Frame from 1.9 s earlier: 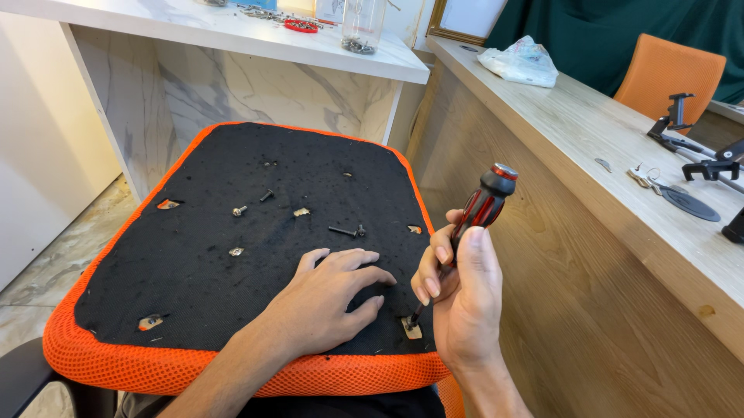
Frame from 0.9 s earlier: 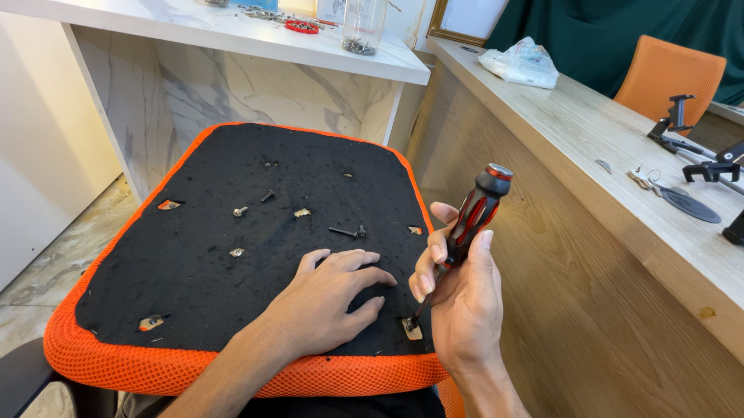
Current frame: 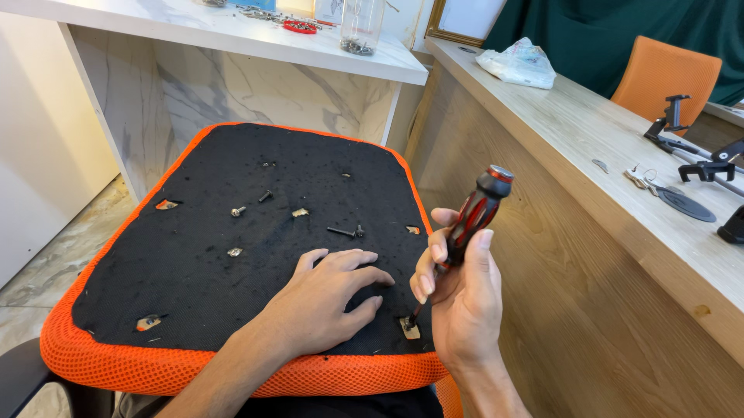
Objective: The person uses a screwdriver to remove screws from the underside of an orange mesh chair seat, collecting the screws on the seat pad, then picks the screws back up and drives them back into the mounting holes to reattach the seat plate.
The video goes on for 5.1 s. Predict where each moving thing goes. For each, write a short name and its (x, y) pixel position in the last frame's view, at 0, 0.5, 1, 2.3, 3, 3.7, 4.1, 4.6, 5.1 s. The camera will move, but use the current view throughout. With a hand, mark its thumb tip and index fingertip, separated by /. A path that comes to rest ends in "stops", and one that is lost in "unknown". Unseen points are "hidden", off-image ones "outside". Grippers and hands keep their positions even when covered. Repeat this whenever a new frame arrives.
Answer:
right hand: (491, 232)/(441, 216) (473, 232)/(447, 220) (461, 232)/(440, 223) (462, 234)/(431, 219) (475, 235)/(436, 217) (479, 228)/(430, 212) (481, 230)/(435, 212) (482, 229)/(442, 216) (473, 230)/(441, 223)

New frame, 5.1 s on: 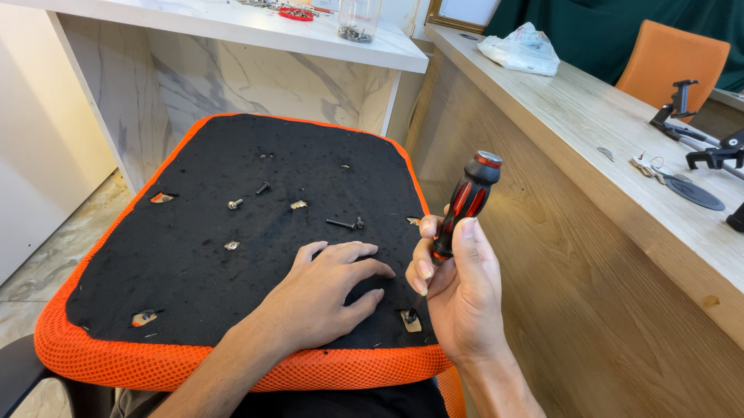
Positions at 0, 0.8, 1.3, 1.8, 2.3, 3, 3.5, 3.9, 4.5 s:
right hand: (474, 221)/(442, 215) (487, 232)/(440, 204) (488, 226)/(438, 207) (484, 223)/(436, 211) (465, 223)/(437, 213) (502, 224)/(433, 205) (494, 224)/(426, 210) (487, 226)/(433, 205) (479, 220)/(428, 210)

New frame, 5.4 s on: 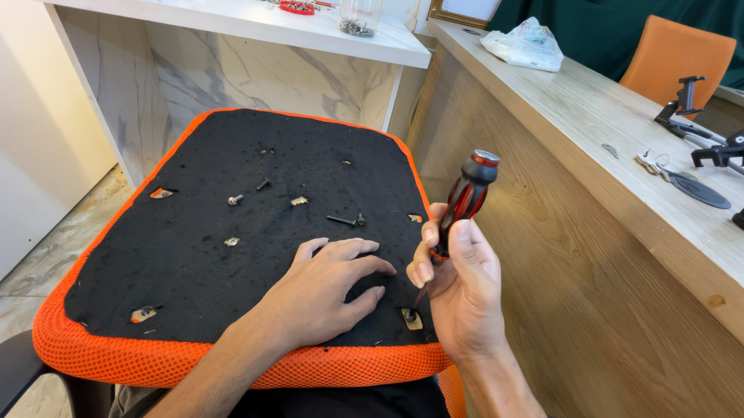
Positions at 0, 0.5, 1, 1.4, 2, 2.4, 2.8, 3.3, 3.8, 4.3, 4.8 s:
right hand: (470, 221)/(432, 210) (461, 220)/(423, 210) (477, 227)/(445, 212) (479, 221)/(441, 208) (457, 222)/(429, 210) (456, 223)/(429, 217) (477, 218)/(426, 209) (464, 221)/(428, 211) (461, 223)/(436, 214) (452, 226)/(424, 219) (467, 223)/(424, 207)

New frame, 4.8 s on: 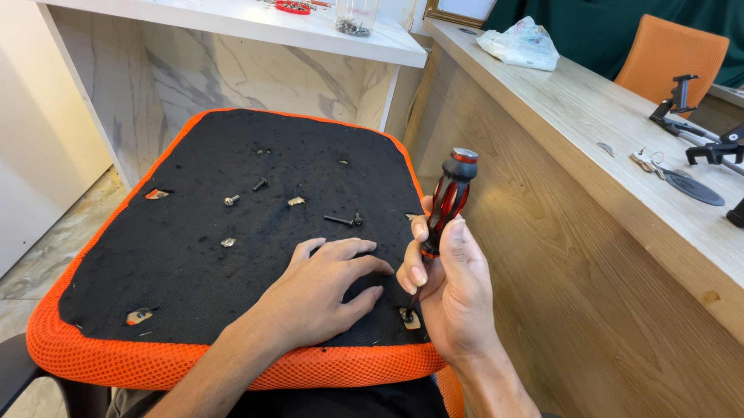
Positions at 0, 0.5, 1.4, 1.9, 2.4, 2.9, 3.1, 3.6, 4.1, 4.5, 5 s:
red and black screwdriver: (444, 211) (454, 215) (460, 215) (469, 217) (447, 215) (437, 213) (447, 211) (462, 215) (449, 212) (461, 215) (456, 214)
right hand: (465, 222)/(422, 205) (471, 220)/(436, 224) (462, 217)/(435, 219) (464, 219)/(444, 216) (453, 224)/(424, 214) (447, 225)/(419, 218) (483, 226)/(426, 206) (495, 225)/(435, 206) (463, 225)/(424, 208) (489, 219)/(434, 207) (480, 221)/(428, 205)

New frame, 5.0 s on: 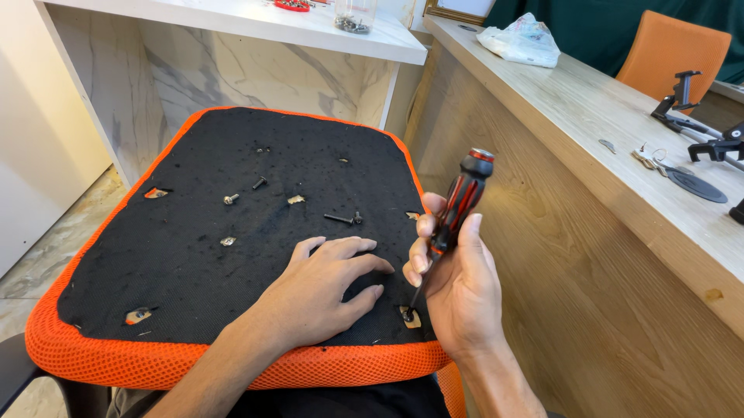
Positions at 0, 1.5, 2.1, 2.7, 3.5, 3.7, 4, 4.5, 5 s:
red and black screwdriver: (456, 211) (459, 213) (447, 210) (440, 213) (474, 221) (456, 212) (461, 211) (445, 211) (450, 211)
right hand: (480, 218)/(428, 203) (480, 219)/(434, 206) (456, 224)/(424, 206) (441, 226)/(425, 221) (500, 220)/(439, 204) (482, 217)/(426, 211) (474, 221)/(435, 212) (447, 229)/(422, 219) (446, 226)/(427, 214)

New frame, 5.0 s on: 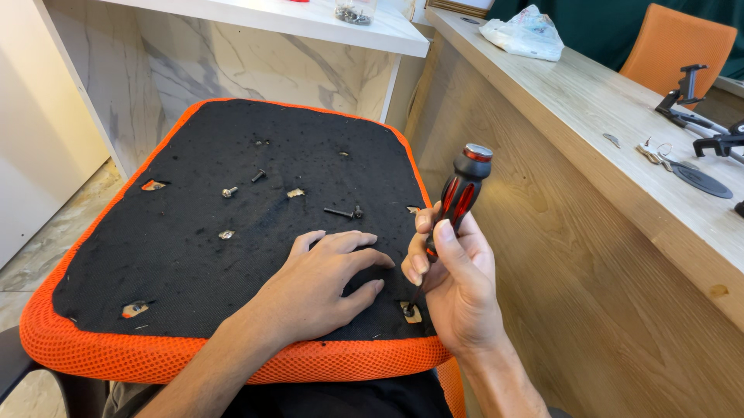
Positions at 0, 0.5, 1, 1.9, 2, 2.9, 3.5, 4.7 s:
red and black screwdriver: (453, 206) (455, 207) (464, 209) (452, 205) (453, 208) (491, 230) (467, 208) (458, 206)
right hand: (449, 220)/(429, 208) (460, 216)/(431, 213) (464, 215)/(436, 207) (476, 214)/(422, 208) (457, 218)/(430, 209) (487, 233)/(442, 195) (491, 217)/(441, 207) (464, 215)/(435, 204)

